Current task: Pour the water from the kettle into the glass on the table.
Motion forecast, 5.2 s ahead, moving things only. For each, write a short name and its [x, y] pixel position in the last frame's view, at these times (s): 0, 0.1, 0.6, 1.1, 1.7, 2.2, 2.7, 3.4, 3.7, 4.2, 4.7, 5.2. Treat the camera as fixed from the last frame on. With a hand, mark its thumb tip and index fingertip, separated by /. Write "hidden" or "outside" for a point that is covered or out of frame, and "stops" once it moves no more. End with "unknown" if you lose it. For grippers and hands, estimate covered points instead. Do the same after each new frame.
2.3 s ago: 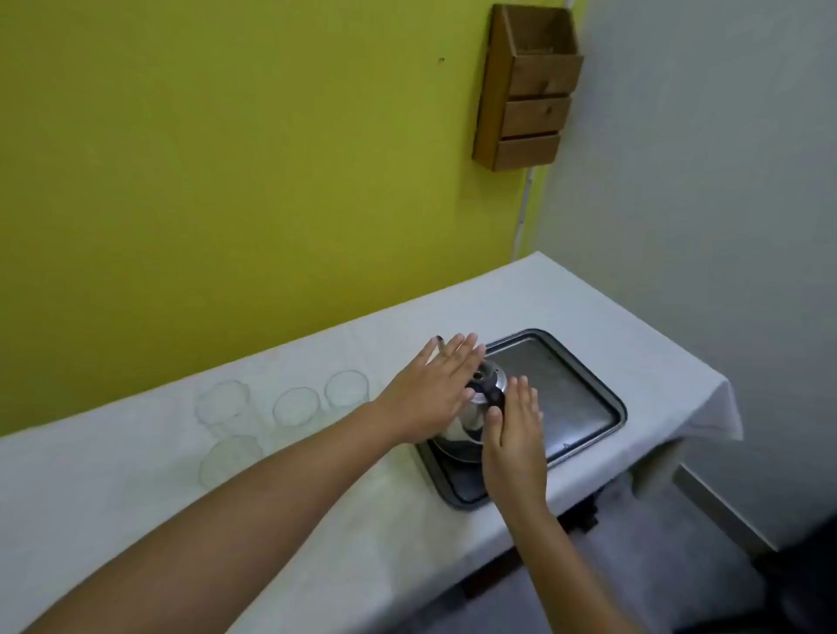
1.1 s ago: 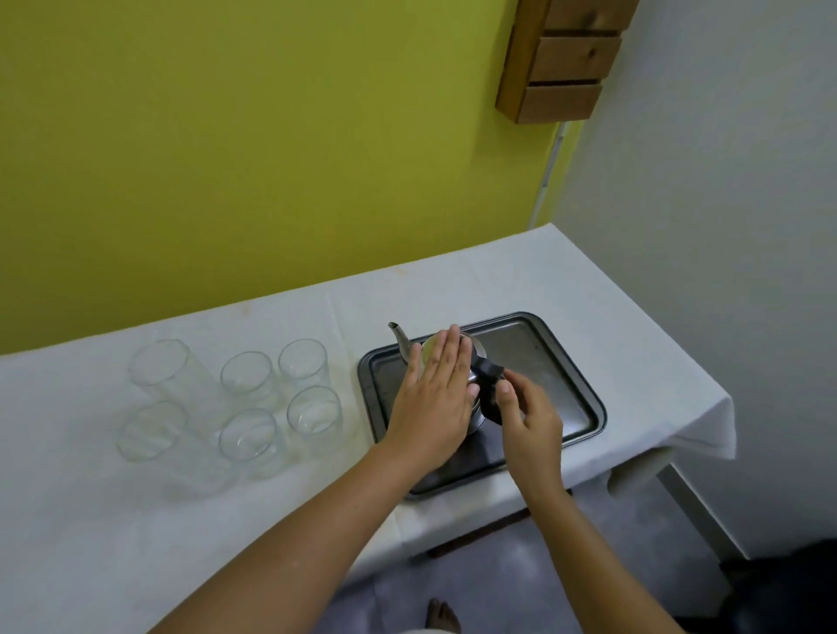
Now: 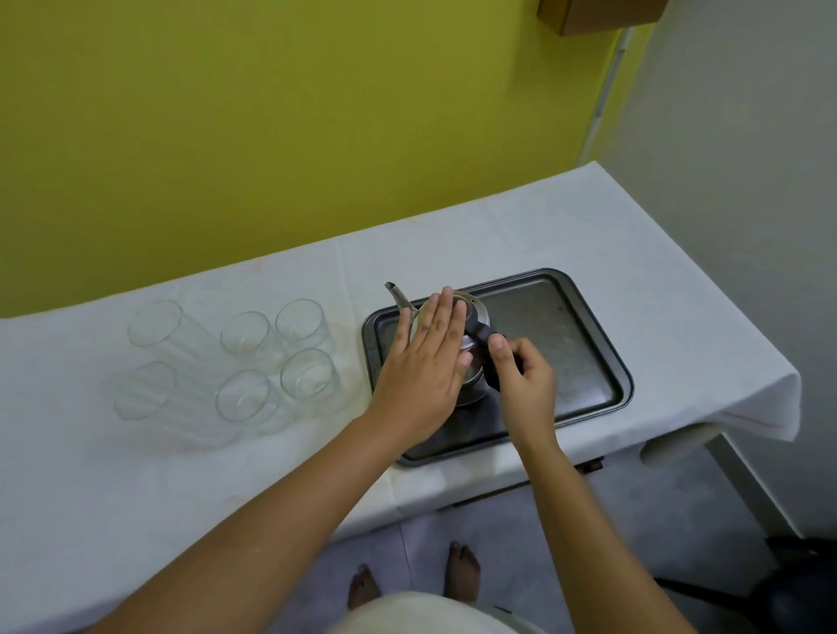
steel kettle with black handle: [452, 349] [452, 349] [454, 325] [351, 262] [307, 291] [316, 294] [320, 296] [315, 291] [318, 288] [314, 278] [317, 271] [314, 268]
left hand: [465, 351]/[457, 301] [464, 351]/[456, 302] [461, 326]/[448, 269] [311, 264]/[273, 200] [175, 307]/[158, 252] [169, 312]/[148, 262] [171, 316]/[129, 273] [157, 313]/[118, 270] [137, 316]/[129, 266] [157, 298]/[127, 257] [174, 290]/[136, 255] [175, 286]/[130, 251]
right hand: [494, 336]/[497, 370] [494, 336]/[495, 369] [496, 307]/[499, 346] [351, 215]/[360, 264] [198, 242]/[270, 274] [183, 238]/[242, 272] [151, 245]/[217, 274] [135, 244]/[208, 269] [146, 236]/[219, 263] [146, 222]/[216, 243] [154, 220]/[225, 237] [147, 216]/[224, 235]

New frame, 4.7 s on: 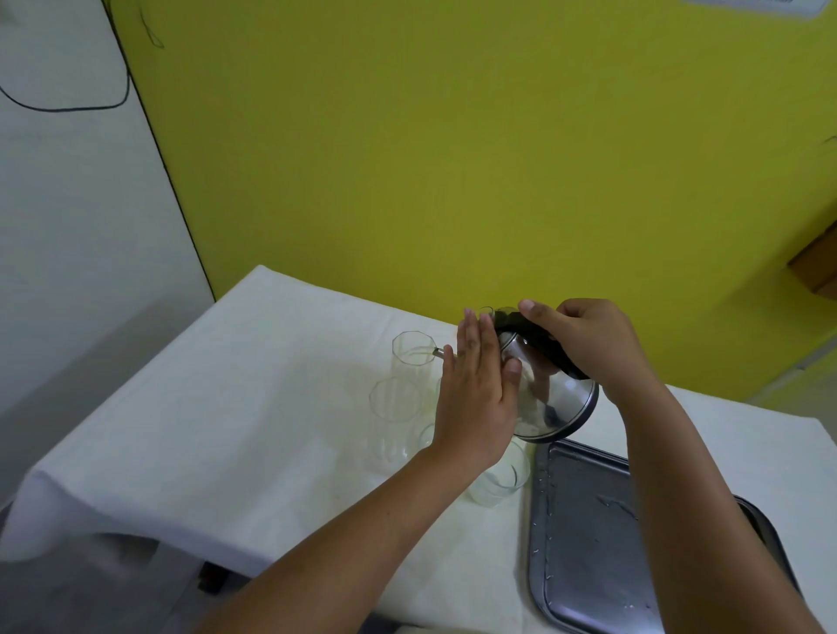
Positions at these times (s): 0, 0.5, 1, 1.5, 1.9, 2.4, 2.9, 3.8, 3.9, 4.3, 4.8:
steel kettle with black handle: [535, 376] [532, 370] [537, 380] [533, 380] [534, 377] [545, 379] [587, 397] [601, 429] [601, 431] [600, 439] [599, 444]
left hand: [511, 355]/[483, 311] [510, 352]/[482, 307] [520, 363]/[496, 317] [527, 364]/[506, 314] [527, 362]/[509, 311] [551, 366]/[537, 317] [577, 385]/[564, 332] [573, 413]/[558, 359] [575, 415]/[557, 361] [573, 423]/[555, 368] [596, 432]/[587, 378]
right hand: [523, 299]/[562, 337] [521, 295]/[556, 334] [538, 307]/[569, 348] [550, 313]/[566, 356] [554, 310]/[566, 353] [587, 332]/[587, 357] [617, 338]/[616, 378] [610, 359]/[638, 405] [611, 361]/[638, 408] [609, 367]/[643, 419] [642, 387]/[640, 431]

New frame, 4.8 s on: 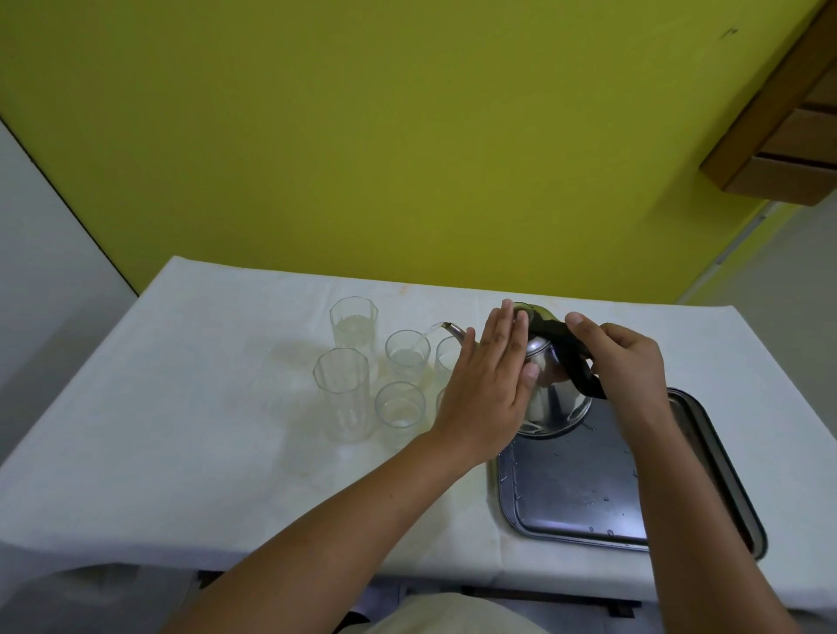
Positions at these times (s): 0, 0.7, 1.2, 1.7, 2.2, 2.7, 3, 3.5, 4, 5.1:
steel kettle with black handle: [540, 371] [573, 388] [577, 388] [575, 383] [580, 393] [543, 355] [474, 362] [446, 395] [452, 406] [463, 373]
left hand: [534, 360]/[521, 310] [553, 376]/[537, 326] [554, 373]/[533, 323] [553, 372]/[530, 321] [577, 382]/[559, 332] [550, 338]/[534, 282] [475, 337]/[444, 286] [427, 376]/[388, 322] [430, 392]/[395, 333] [440, 367]/[380, 322]
right hand: [570, 310]/[577, 350] [583, 324]/[611, 373] [576, 316]/[614, 362] [573, 316]/[610, 358] [610, 338]/[609, 373] [594, 292]/[587, 335] [505, 281]/[512, 324] [447, 304]/[490, 347] [442, 315]/[492, 364] [419, 290]/[481, 318]

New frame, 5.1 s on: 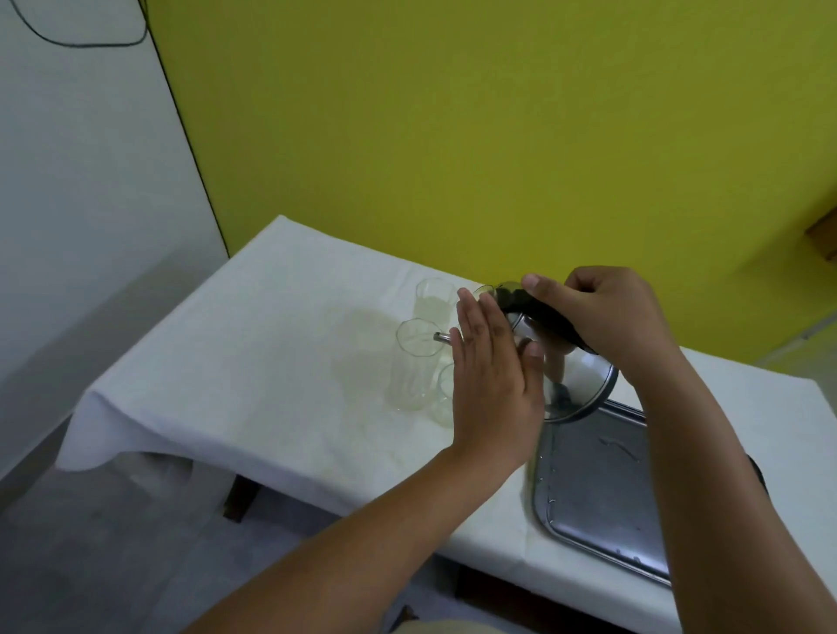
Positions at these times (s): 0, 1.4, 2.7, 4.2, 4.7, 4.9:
steel kettle with black handle: [547, 354] [541, 339] [549, 334] [557, 360] [592, 397] [588, 408]
left hand: [532, 341]/[480, 295] [532, 326]/[473, 288] [528, 329]/[476, 287] [553, 345]/[518, 292] [570, 386]/[535, 331] [558, 397]/[524, 343]
right hand: [524, 274]/[572, 312] [512, 265]/[559, 297] [510, 262]/[557, 292] [564, 283]/[603, 325] [574, 318]/[626, 358] [562, 329]/[610, 368]

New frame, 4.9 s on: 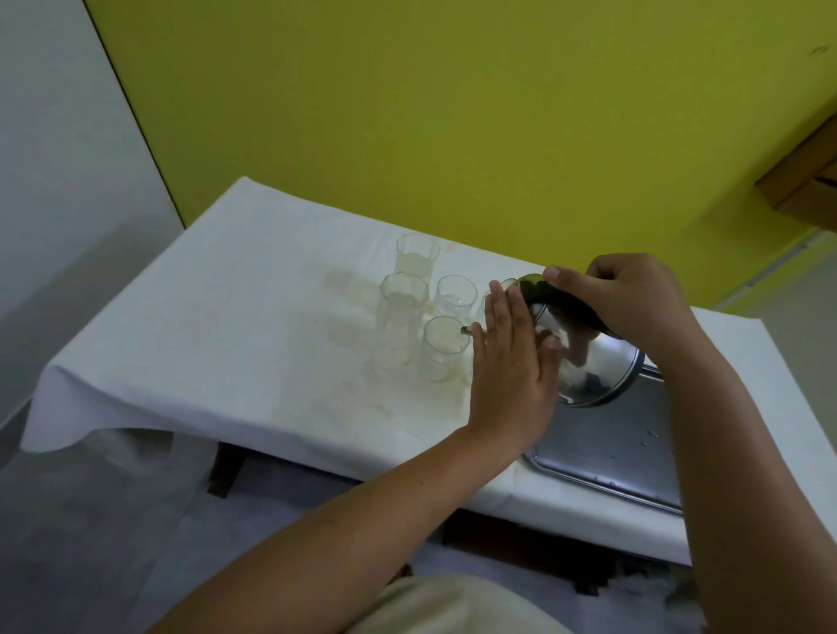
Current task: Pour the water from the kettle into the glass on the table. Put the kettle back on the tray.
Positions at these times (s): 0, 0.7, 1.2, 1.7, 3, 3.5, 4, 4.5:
steel kettle with black handle: [574, 341] [559, 348] [563, 347] [587, 358] [636, 348] [626, 342] [617, 343] [615, 346]
left hand: [546, 333]/[512, 285] [535, 340]/[499, 294] [538, 335]/[509, 287] [578, 348]/[558, 292] [638, 367]/[568, 321] [623, 368]/[555, 326] [616, 370]/[550, 330] [615, 378]/[550, 335]
right hand: [549, 267]/[593, 303] [530, 274]/[574, 307] [542, 274]/[590, 311] [608, 289]/[631, 334] [597, 292]/[649, 314] [582, 295]/[635, 311] [574, 296]/[627, 313] [574, 301]/[628, 318]

